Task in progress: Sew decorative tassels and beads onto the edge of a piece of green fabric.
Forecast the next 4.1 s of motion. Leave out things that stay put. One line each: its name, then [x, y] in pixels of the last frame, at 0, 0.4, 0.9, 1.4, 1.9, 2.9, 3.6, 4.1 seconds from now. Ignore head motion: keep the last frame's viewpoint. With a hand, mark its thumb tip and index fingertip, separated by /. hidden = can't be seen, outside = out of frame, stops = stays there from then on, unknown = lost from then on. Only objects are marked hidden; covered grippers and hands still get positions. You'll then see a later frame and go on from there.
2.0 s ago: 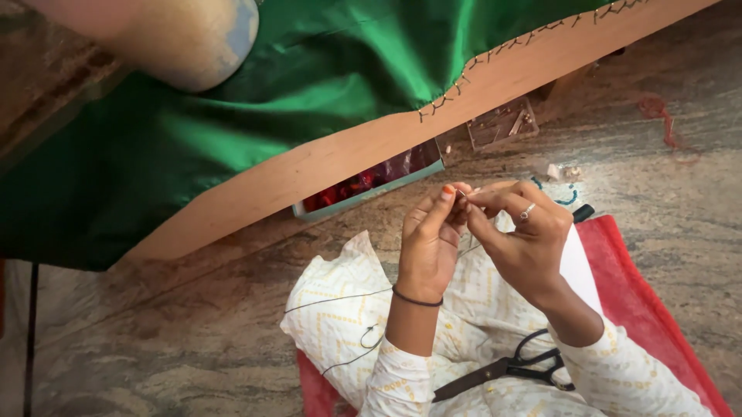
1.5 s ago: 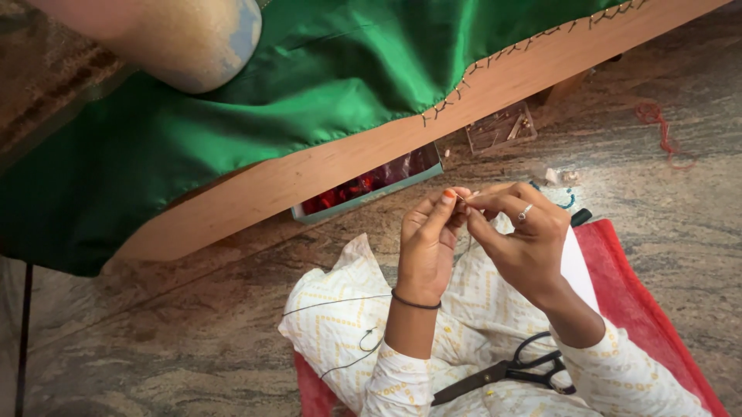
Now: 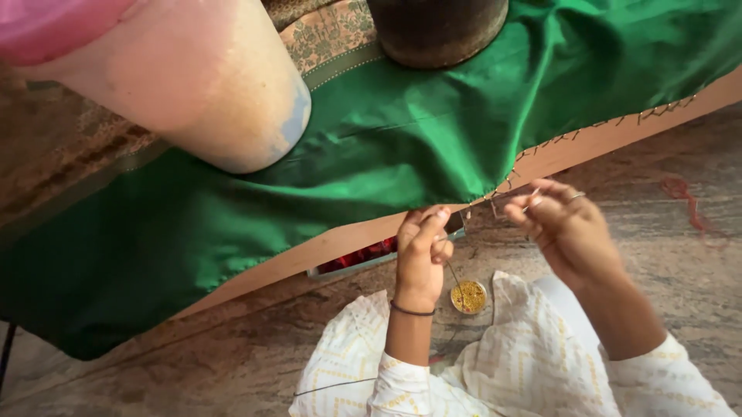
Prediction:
green satin fabric with gold border: [354, 145] [351, 148] [344, 150] [346, 150] [347, 151] [346, 149] [340, 148] [338, 148]
needle with dark beaded thread: [527, 203] [458, 214] [453, 217] [452, 216] [454, 216] [454, 213] [444, 197] [488, 207]
right hand: [543, 192]/[540, 182] [467, 213]/[466, 208] [463, 215]/[462, 207] [465, 216]/[464, 209] [465, 218]/[465, 209] [463, 216]/[464, 210] [459, 216]/[467, 203] [540, 194]/[541, 193]

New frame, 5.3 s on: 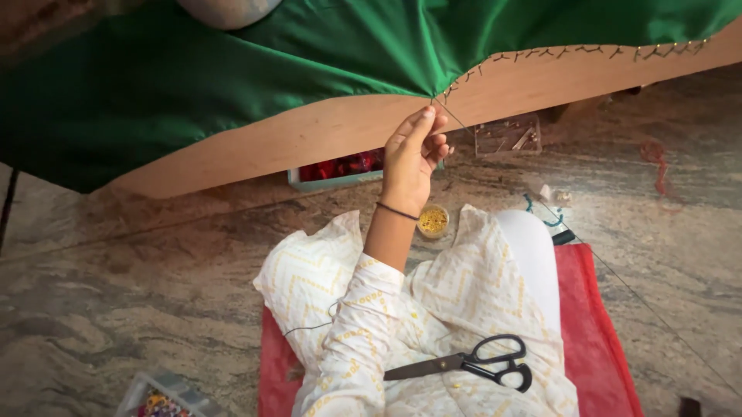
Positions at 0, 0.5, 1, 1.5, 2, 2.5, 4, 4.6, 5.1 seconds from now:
green satin fabric with gold border: [313, 41] [333, 29] outside outside outside outside outside outside [372, 6]
needle with dark beaded thread: [464, 127] [471, 127] [469, 114] [481, 138] [468, 146] [479, 165] [480, 152] [484, 162] [466, 110]
left hand: [426, 116]/[434, 111] [434, 106]/[441, 103] [440, 130]/[442, 125] [464, 203]/[453, 196] [460, 209]/[448, 202] [469, 207]/[464, 205] [459, 172]/[463, 173] [461, 91]/[465, 91] [455, 108]/[461, 111]

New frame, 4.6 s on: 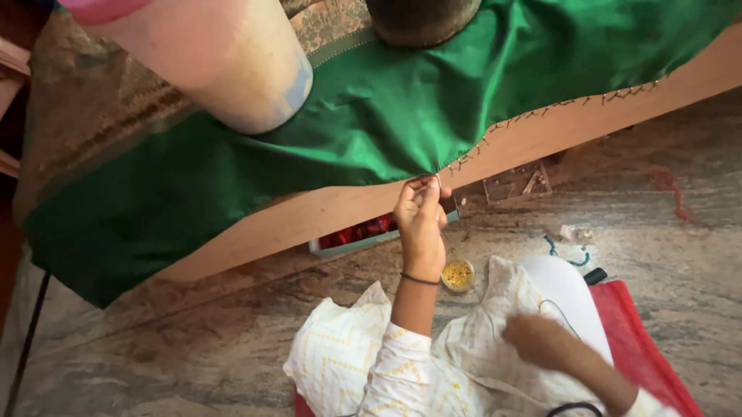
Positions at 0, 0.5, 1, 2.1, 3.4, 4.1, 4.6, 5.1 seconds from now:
needle with dark beaded thread: [466, 232] [439, 197] [440, 184] [448, 191] [441, 193] [455, 186] [441, 196] [434, 205]
left hand: [433, 181]/[436, 180] [430, 193]/[435, 195] [426, 165]/[441, 181] [437, 183]/[437, 172] [426, 173]/[439, 192] [439, 184]/[439, 181] [427, 194]/[425, 183] [427, 206]/[427, 210]
right hand: [521, 343]/[513, 343] [446, 191]/[440, 189] [446, 196]/[436, 190] [454, 191]/[455, 186] [461, 194]/[455, 189] [462, 180]/[457, 179] [451, 193]/[455, 184] [460, 182]/[455, 188]

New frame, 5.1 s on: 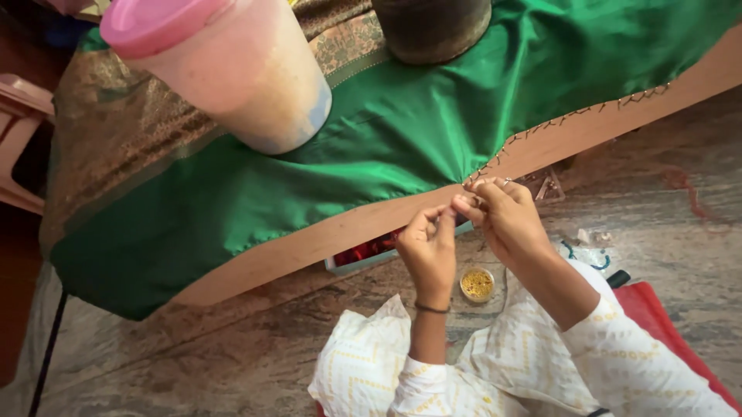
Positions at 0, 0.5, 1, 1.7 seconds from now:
green satin fabric with gold border: [359, 133] [360, 134] [367, 136] [374, 132]
needle with dark beaded thread: [456, 206] [460, 206] [461, 197] [468, 195]
black-handled scissors: [598, 412] [598, 412] [598, 412] [635, 358]
left hand: [449, 207]/[449, 211] [457, 206]/[459, 210] [453, 195]/[454, 185] [470, 201]/[471, 202]
right hand: [479, 183]/[475, 188] [472, 182]/[470, 185] outside/[577, 393] [628, 387]/[613, 365]

